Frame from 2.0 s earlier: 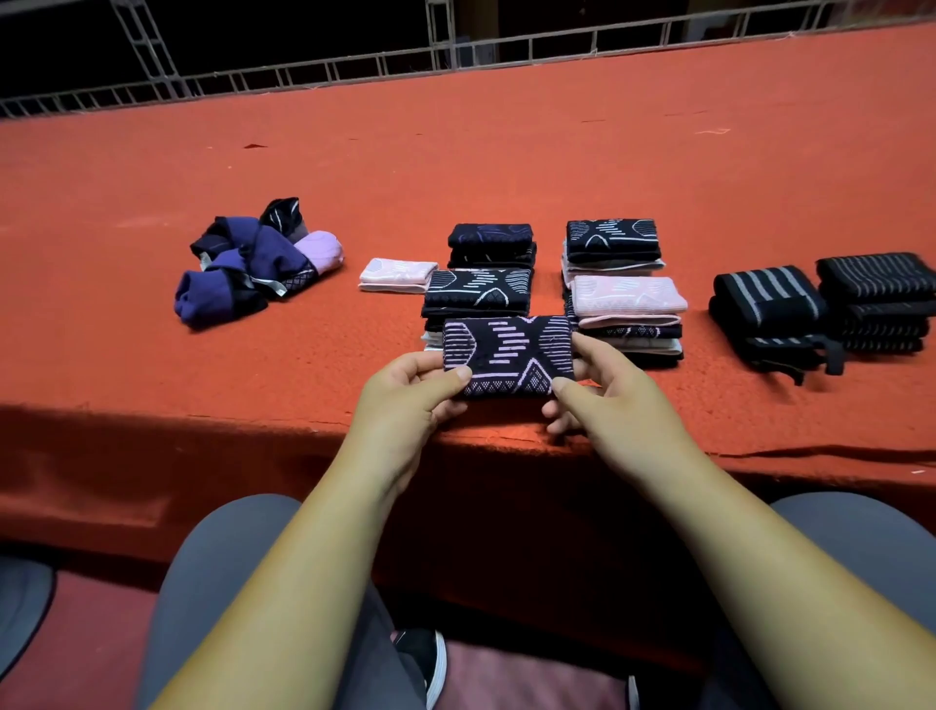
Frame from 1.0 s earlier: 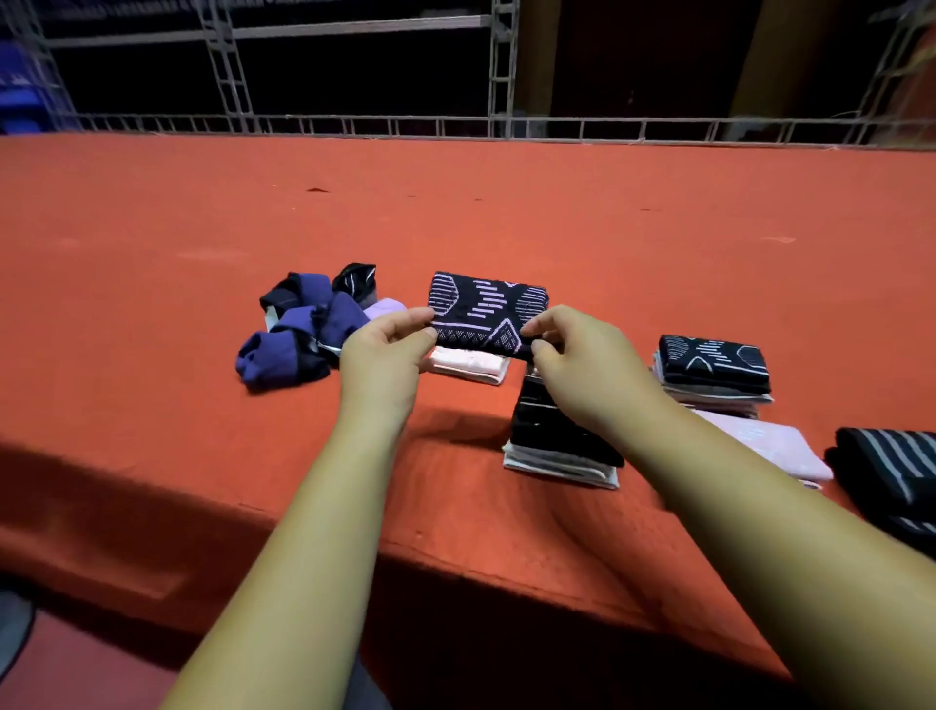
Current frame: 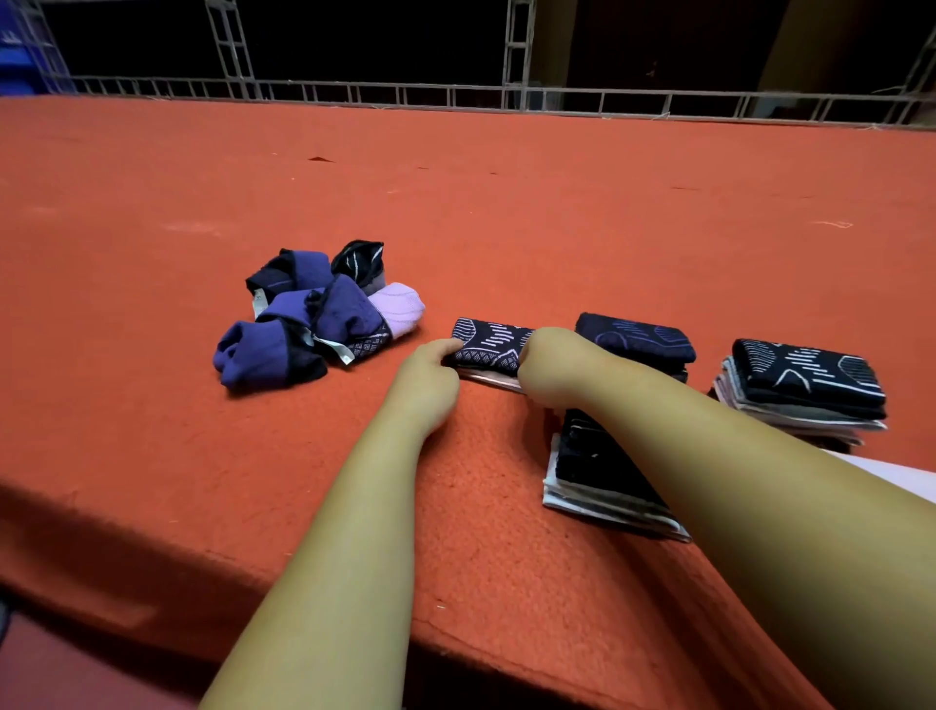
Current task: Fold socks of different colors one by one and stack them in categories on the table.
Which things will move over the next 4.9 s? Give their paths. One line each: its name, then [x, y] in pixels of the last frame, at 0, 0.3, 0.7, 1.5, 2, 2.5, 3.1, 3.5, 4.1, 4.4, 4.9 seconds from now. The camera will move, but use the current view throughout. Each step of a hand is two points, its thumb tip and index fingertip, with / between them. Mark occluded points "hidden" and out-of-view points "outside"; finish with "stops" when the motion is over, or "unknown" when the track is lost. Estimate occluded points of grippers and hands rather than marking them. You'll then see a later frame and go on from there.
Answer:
navy sock with purple pattern: [268, 354] [268, 354] [268, 354] [263, 356] [387, 464] [747, 664] [745, 660] [711, 629] [693, 566] [705, 551] [737, 660]
left hand: [434, 382]/[459, 344] [437, 380]/[458, 345] [346, 365]/[357, 340] [275, 388]/[281, 380] [357, 443]/[364, 429] [717, 636]/[746, 609] [704, 597]/[715, 591] [603, 557]/[624, 572] [514, 512]/[526, 512] [478, 486]/[487, 494] [578, 567]/[565, 581]
right hand: [531, 373]/[524, 380] [533, 367]/[535, 382] [486, 369]/[477, 380] [433, 489]/[419, 491] [455, 502]/[447, 504] [791, 698]/[761, 619] [809, 661]/[823, 666] [846, 657]/[845, 672] [916, 633]/[894, 638] outside outside

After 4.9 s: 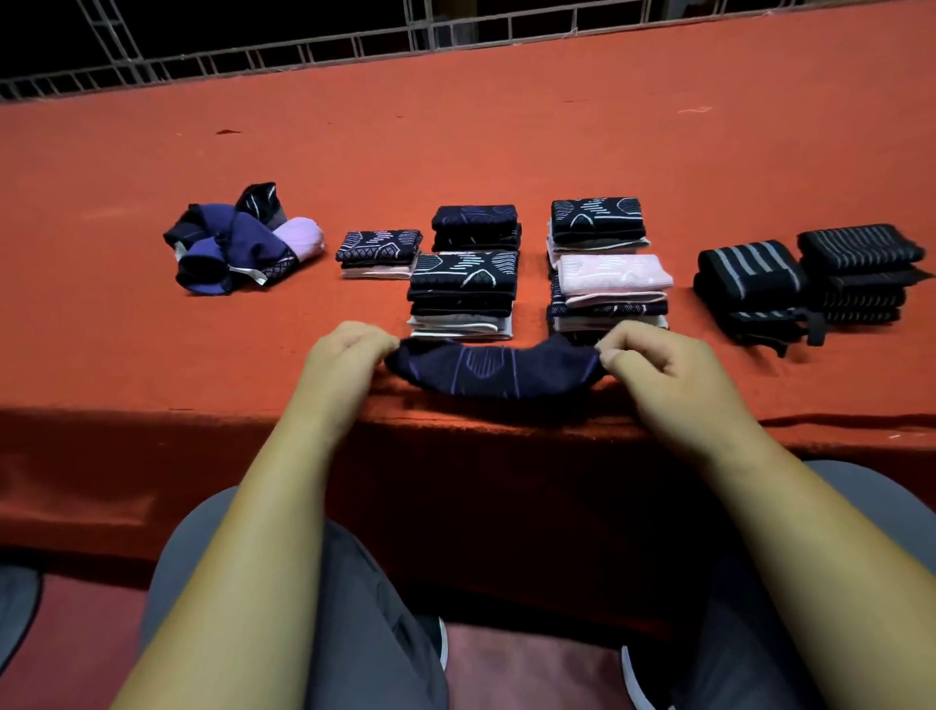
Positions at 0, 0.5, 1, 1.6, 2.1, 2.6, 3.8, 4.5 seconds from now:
navy sock with purple pattern: [494, 369] [506, 425] [503, 409] [498, 417] [501, 395] [525, 390] [527, 388] [527, 413]
left hand: [398, 340]/[399, 356] [471, 386]/[478, 377] [428, 377]/[416, 366] [447, 339]/[445, 327] [415, 299]/[431, 314] [486, 325]/[495, 344] [482, 345]/[487, 336] [456, 363]/[476, 348]
right hand: [606, 353]/[598, 374] [530, 403]/[533, 384] [559, 377]/[559, 371] [533, 392]/[543, 376] [512, 350]/[527, 353] [538, 350]/[552, 351] [571, 335]/[570, 361] [595, 356]/[558, 347]

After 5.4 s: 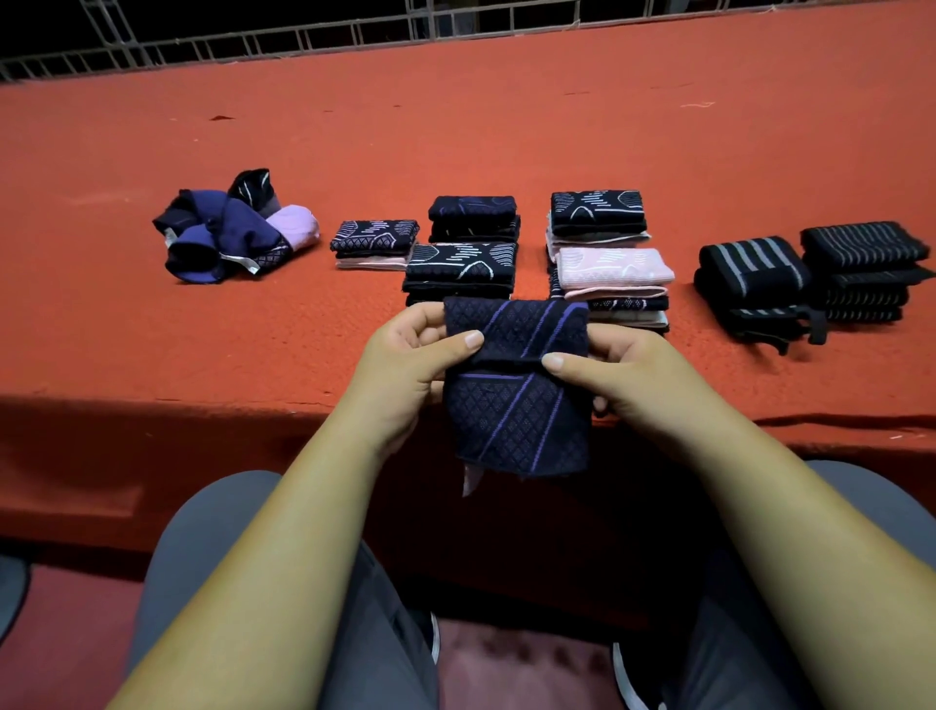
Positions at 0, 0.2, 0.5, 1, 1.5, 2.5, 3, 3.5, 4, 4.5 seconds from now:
navy sock with purple pattern: [516, 384] [528, 378] [520, 371] [521, 366] [516, 369] [510, 375] [516, 364] [531, 347] [538, 356] [510, 343]
left hand: [475, 341]/[475, 318] [489, 362]/[494, 346] [481, 355]/[484, 332] [465, 356]/[481, 324] [460, 359]/[478, 328] [454, 348]/[485, 344] [468, 347]/[478, 334] [476, 337]/[483, 304] [485, 349]/[485, 329] [452, 317]/[448, 310]
right hand: [556, 360]/[542, 350] [559, 353]/[548, 337] [564, 352]/[550, 338] [573, 351]/[551, 324] [570, 353]/[548, 327] [579, 367]/[542, 338] [559, 345]/[548, 308] [562, 340]/[552, 321] [561, 360]/[570, 353] [565, 346]/[577, 303]

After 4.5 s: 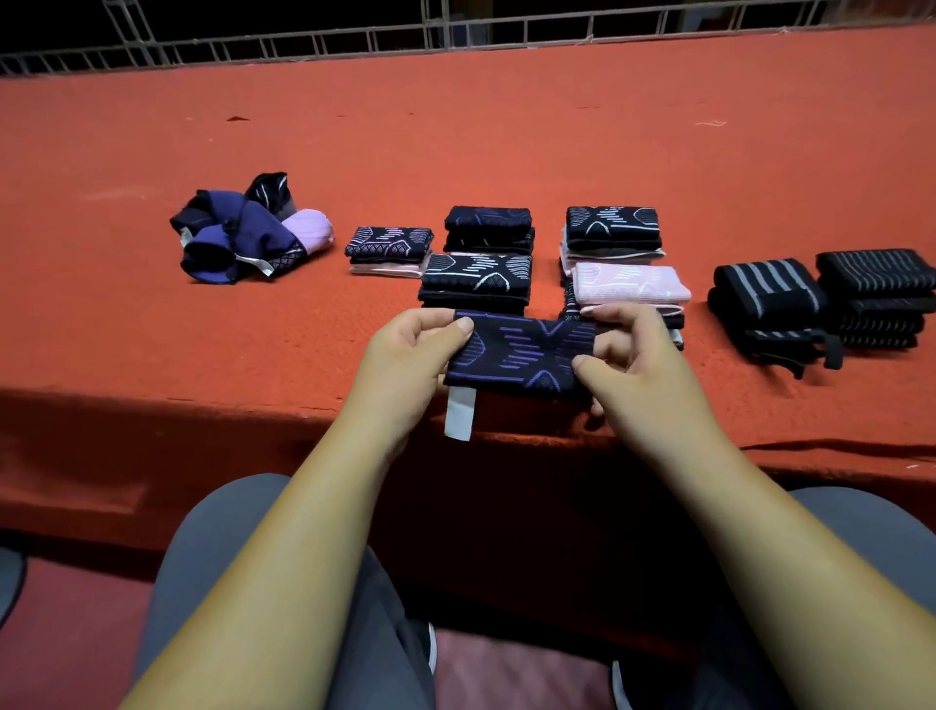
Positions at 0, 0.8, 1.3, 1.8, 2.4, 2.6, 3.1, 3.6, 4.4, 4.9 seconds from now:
navy sock with purple pattern: [519, 353] [414, 219] [386, 220] [391, 237] [384, 227] stops
navy sock with purple pattern: [262, 233] [262, 233] [262, 233] [262, 233] [262, 233] [265, 235] [296, 273] [421, 309] [531, 382] [542, 329]
left hand: [468, 327]/[463, 320] [334, 229]/[355, 194] [329, 218]/[331, 210] [320, 249]/[341, 229] [264, 272]/[259, 249] [259, 275]/[258, 261] [262, 260]/[270, 241] [379, 263]/[391, 239] [460, 353]/[471, 351] [412, 306]/[419, 298]
right hand: [580, 361]/[594, 318] [441, 219]/[429, 197] [412, 207]/[400, 205] [411, 231]/[414, 244] [332, 234]/[343, 252] [338, 235]/[344, 254] [348, 222]/[344, 241] [452, 266]/[424, 251] [606, 363]/[604, 373] [676, 309]/[665, 318]

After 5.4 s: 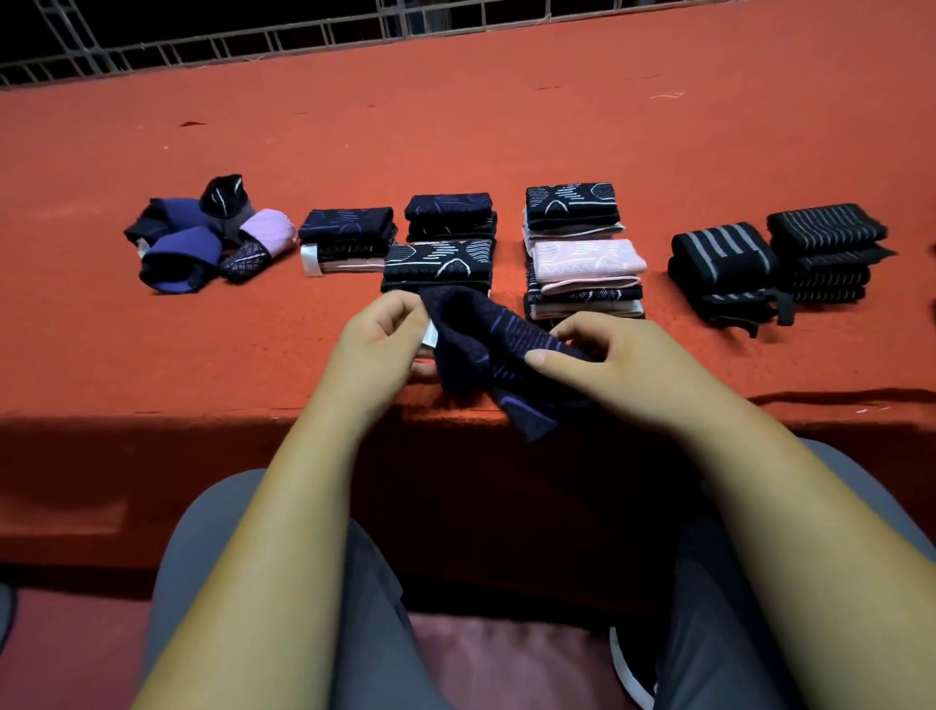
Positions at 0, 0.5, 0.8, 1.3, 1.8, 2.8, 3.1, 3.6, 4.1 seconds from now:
navy sock with purple pattern: [497, 356] [511, 353] [494, 394] [481, 400] [526, 382] [519, 384] [514, 373] [515, 370] [519, 398]
left hand: [426, 305]/[437, 324] [423, 343]/[433, 332] [430, 337]/[437, 328] [464, 312]/[480, 303] [490, 305]/[465, 337] [456, 307]/[470, 322] [468, 321]/[475, 320] [462, 345]/[468, 321] [437, 358]/[458, 343]
right hand: [536, 354]/[552, 361] [561, 343]/[569, 362] [557, 387]/[567, 391] [499, 377]/[510, 375] [542, 321]/[541, 305] [551, 318]/[554, 298] [545, 338]/[546, 341] [563, 336]/[550, 336] [589, 349]/[551, 342]

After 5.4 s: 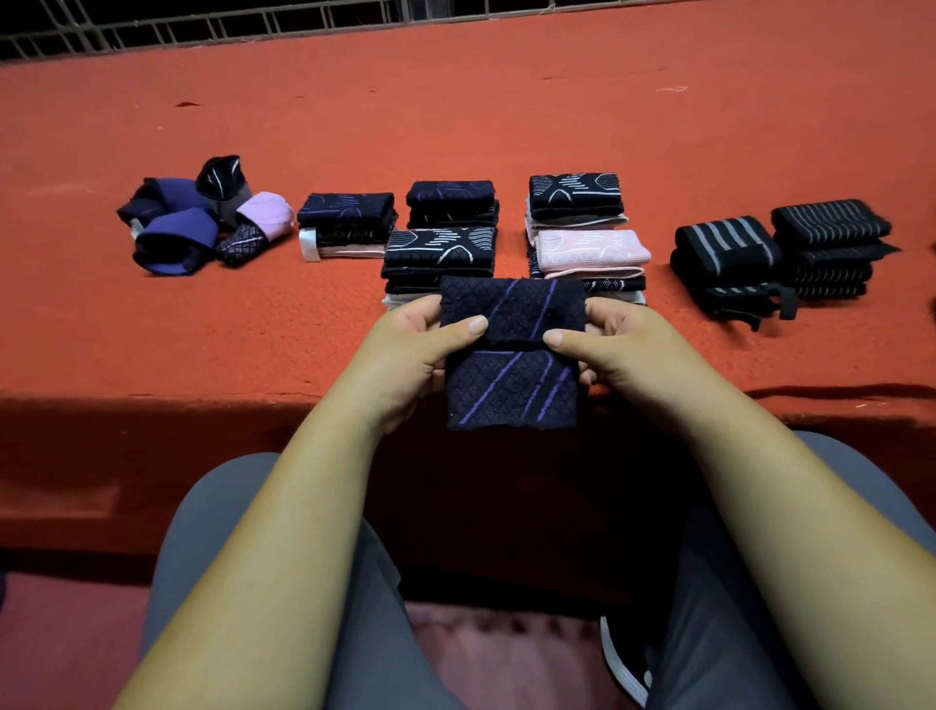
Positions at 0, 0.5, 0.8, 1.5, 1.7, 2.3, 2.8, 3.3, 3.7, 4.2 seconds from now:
navy sock with purple pattern: [512, 351] [516, 340] [517, 335] [523, 335] [527, 337] [520, 324] [506, 322] stops
left hand: [481, 330]/[488, 313] [472, 341]/[483, 311] [467, 346]/[479, 305] [451, 305]/[486, 314] [473, 323]/[490, 321] [473, 327]/[465, 310] [461, 328]/[455, 314] [468, 351]/[462, 318] [468, 344]/[443, 333] [451, 337]/[449, 320]
right hand: [548, 339]/[547, 335] [559, 346]/[548, 332] [560, 341]/[548, 322] [607, 344]/[548, 306] [595, 312]/[547, 297] [554, 333]/[549, 322] [548, 346]/[546, 327] [553, 339]/[553, 320] [554, 337]/[557, 320] [558, 336]/[563, 311]

